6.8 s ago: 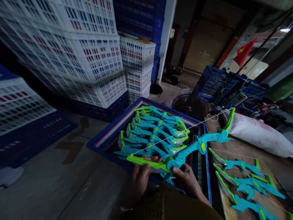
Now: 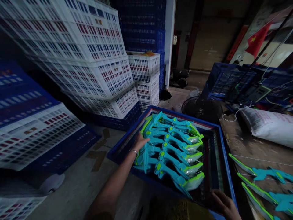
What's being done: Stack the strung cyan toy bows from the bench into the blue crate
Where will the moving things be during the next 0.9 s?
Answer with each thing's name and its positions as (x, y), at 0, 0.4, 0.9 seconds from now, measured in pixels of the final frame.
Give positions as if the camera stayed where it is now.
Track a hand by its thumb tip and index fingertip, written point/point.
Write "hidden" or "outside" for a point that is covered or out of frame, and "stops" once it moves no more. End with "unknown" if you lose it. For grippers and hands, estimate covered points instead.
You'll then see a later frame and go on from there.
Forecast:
right hand: (211, 192)/(208, 195) (216, 202)/(213, 209) (245, 165)/(241, 165)

